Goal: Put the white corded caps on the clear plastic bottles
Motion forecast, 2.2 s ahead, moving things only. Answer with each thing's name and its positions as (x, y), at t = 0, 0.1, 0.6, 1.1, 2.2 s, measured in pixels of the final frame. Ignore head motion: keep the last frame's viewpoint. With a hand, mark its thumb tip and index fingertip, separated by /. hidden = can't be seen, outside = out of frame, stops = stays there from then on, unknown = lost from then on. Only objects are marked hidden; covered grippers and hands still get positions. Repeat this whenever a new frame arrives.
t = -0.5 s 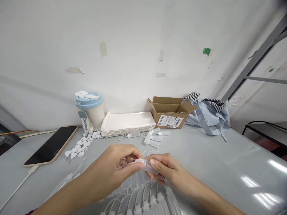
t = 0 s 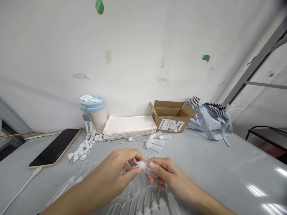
clear plastic bottle: (150, 171) (150, 171) (152, 175) (152, 167) (158, 168)
small white cap: (141, 165) (141, 165) (141, 174) (141, 168) (148, 170)
left hand: (141, 166)/(145, 166) (141, 169)/(144, 160) (133, 172)/(138, 181) (143, 170)/(129, 181) (151, 170)/(134, 192)
right hand: (149, 161)/(151, 181) (148, 162)/(150, 181) (149, 163)/(155, 183) (147, 167)/(146, 170) (156, 168)/(150, 170)

